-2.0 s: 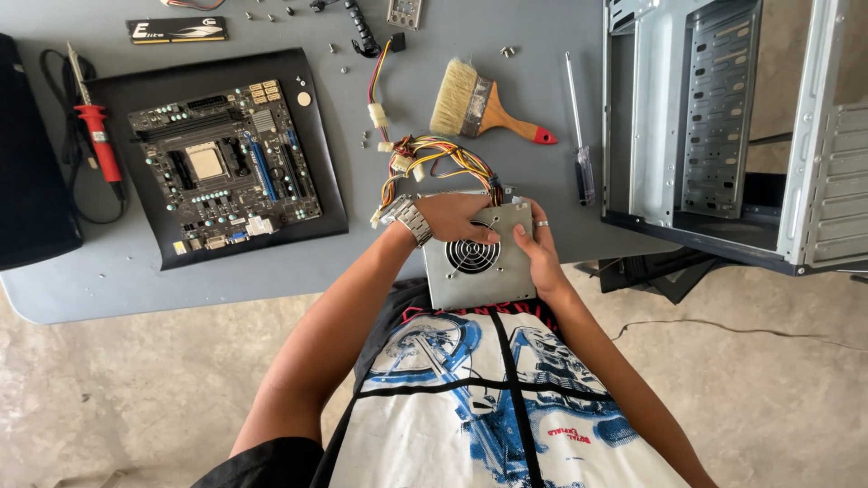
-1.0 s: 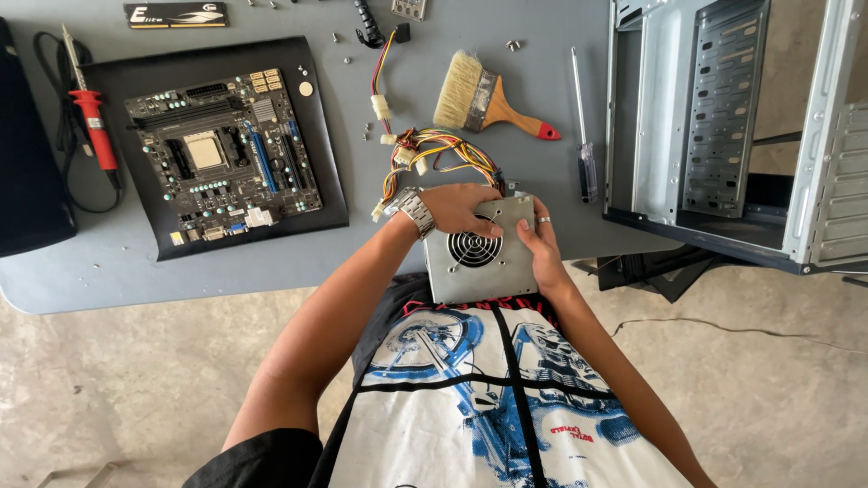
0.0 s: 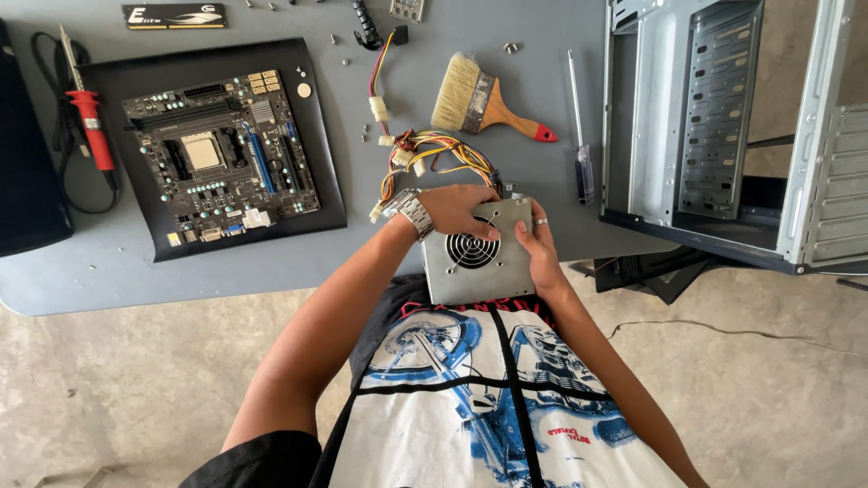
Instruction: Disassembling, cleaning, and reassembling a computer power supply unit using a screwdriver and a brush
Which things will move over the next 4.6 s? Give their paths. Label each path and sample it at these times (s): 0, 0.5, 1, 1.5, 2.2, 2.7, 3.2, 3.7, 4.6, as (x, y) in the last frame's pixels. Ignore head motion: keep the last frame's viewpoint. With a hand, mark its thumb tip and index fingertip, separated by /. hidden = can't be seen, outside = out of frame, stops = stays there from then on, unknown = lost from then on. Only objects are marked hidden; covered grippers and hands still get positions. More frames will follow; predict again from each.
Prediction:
metal power supply unit with fan grille and wires: (477, 249) (476, 247) (475, 245) (479, 234) (488, 230) (464, 238) stops
long screwdriver with dark handle: (579, 133) (579, 133) (579, 133) (579, 133) (605, 163) (579, 197) (548, 237) (512, 285) (559, 296)
left hand: (503, 238)/(500, 209) (506, 233)/(503, 210) (505, 235)/(489, 197) (511, 207)/(494, 189) (500, 187)/(501, 170) (497, 233)/(495, 208) (448, 207)/(451, 208) (437, 237)/(438, 239) (444, 261)/(444, 263)
right hand: (515, 222)/(518, 197) (517, 219)/(520, 196) (520, 70)/(524, 58) (515, 42)/(518, 41) (641, 75)/(635, 82) (489, 202)/(502, 215) (489, 217)/(498, 229) (450, 237)/(467, 243) (445, 275)/(459, 279)

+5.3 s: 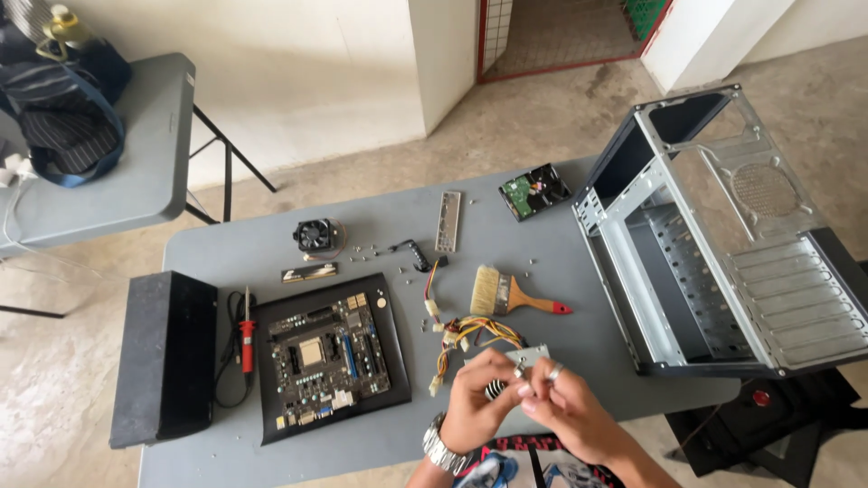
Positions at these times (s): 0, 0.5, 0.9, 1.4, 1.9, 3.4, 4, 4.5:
metal power supply unit with fan grille and wires: (510, 386) (510, 386) (510, 386) (521, 387) (519, 389) (535, 385) (530, 375) (531, 373)
long screwdriver with dark handle: (542, 407) (545, 370) (562, 352) (649, 420) (634, 429) (632, 431) (639, 441) outside
small silver screw: (518, 373) (550, 330) (556, 287) (571, 346) (553, 365) (562, 359) hidden hidden
left hand: (530, 385)/(524, 384) (542, 342)/(545, 340) (551, 317)/(552, 311) (533, 382)/(514, 349) (533, 379)/(520, 358) (556, 372)/(552, 355) (569, 386)/(554, 370) (565, 380)/(560, 381)
right hand: (527, 403)/(549, 402) (545, 410)/(551, 358) (565, 423)/(554, 399) (675, 463)/(682, 441) (670, 470)/(669, 442) (661, 466)/(662, 448) outside/(670, 443) outside/(699, 473)

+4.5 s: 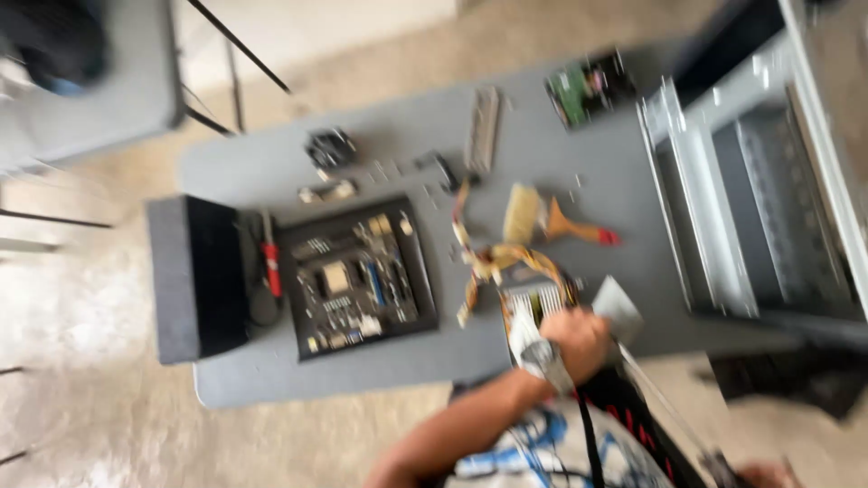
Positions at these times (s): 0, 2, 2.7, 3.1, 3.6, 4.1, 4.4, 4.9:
metal power supply unit with fan grille and wires: (563, 319) (553, 314) (552, 313) stops
long screwdriver with dark handle: (685, 427) (670, 406) (661, 400) (668, 402) (705, 328) (631, 231) (611, 183) (619, 210)
left hand: (603, 330)/(596, 328) (603, 328)/(596, 323) (598, 327)/(594, 321) (595, 330)/(592, 316) (568, 320)/(566, 301) (561, 317)/(562, 295) (542, 305)/(542, 291) (498, 315)/(502, 308)
right hand: (737, 450)/(739, 417) (671, 435)/(685, 427) (687, 426)/(669, 435) (678, 440)/(676, 443) (697, 352)/(689, 344) (626, 257)/(639, 243) (593, 210)/(597, 200) (585, 173)/(584, 172)

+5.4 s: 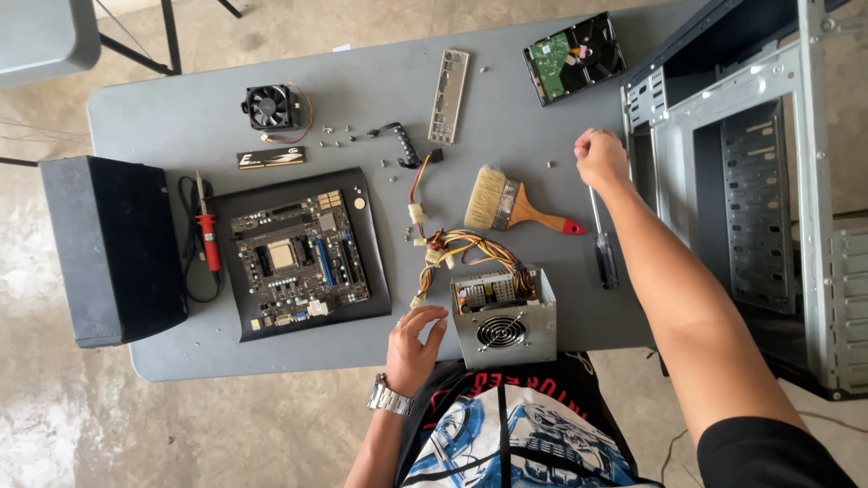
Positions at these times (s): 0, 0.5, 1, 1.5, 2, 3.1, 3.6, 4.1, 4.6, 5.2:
long screwdriver with dark handle: (599, 228) (616, 226) (629, 267) (637, 253) (601, 282) (623, 283) (638, 265) (685, 340) (613, 401) (580, 417)
small silver screw: hidden hidden hidden hidden hidden hidden (708, 288) (799, 310) (580, 347) (508, 372)
left hand: (442, 319)/(448, 312) (444, 319)/(450, 313) (445, 317)/(454, 313) (448, 316)/(454, 313) (450, 314)/(453, 303) (457, 314)/(455, 300) (481, 328)/(454, 298) (480, 325)/(459, 300) (484, 328)/(455, 298) (497, 329)/(457, 302)
right hand: (580, 148)/(579, 147) (623, 134)/(622, 132) (672, 199)/(677, 201) (678, 232)/(685, 235) (644, 233)/(646, 228) (653, 286)/(654, 274) (613, 261)/(612, 254) (655, 348)/(647, 342) (611, 438)/(614, 415) (617, 460)/(604, 428)

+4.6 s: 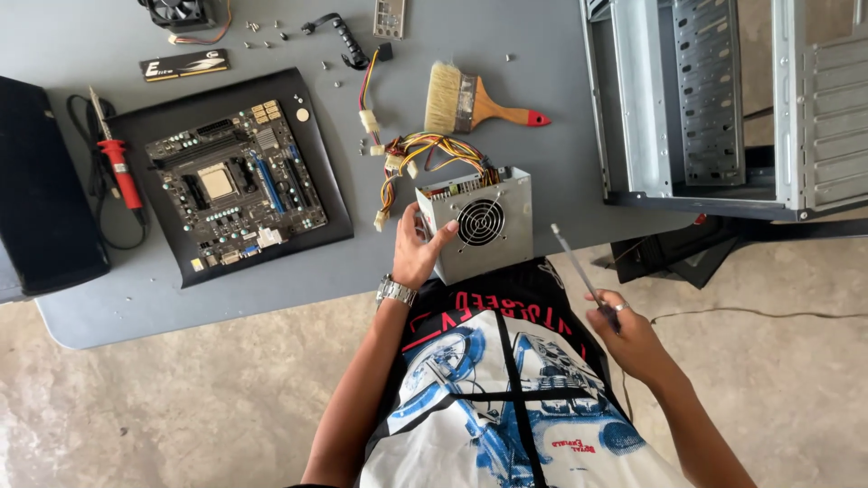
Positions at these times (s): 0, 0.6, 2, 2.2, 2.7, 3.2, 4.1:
metal power supply unit with fan grille and wires: (479, 224) (487, 223) (495, 226) (495, 223) stops
long screwdriver with dark handle: (587, 282) (559, 296) (578, 330) (579, 326) (577, 320) (583, 326) (595, 329)
small silver screw: (555, 228) (486, 257) hidden hidden hidden hidden hidden
left hand: (455, 225)/(421, 205) (470, 223)/(423, 208) (475, 263)/(463, 247) (478, 263)/(467, 248) (480, 262)/(469, 244) (481, 264)/(462, 244) (479, 254)/(470, 234)
right hand: (588, 316)/(588, 297) (598, 330)/(583, 303) (613, 375)/(611, 342) (613, 364)/(615, 342) (615, 362)/(621, 332) (620, 367)/(626, 346) (609, 345)/(626, 370)

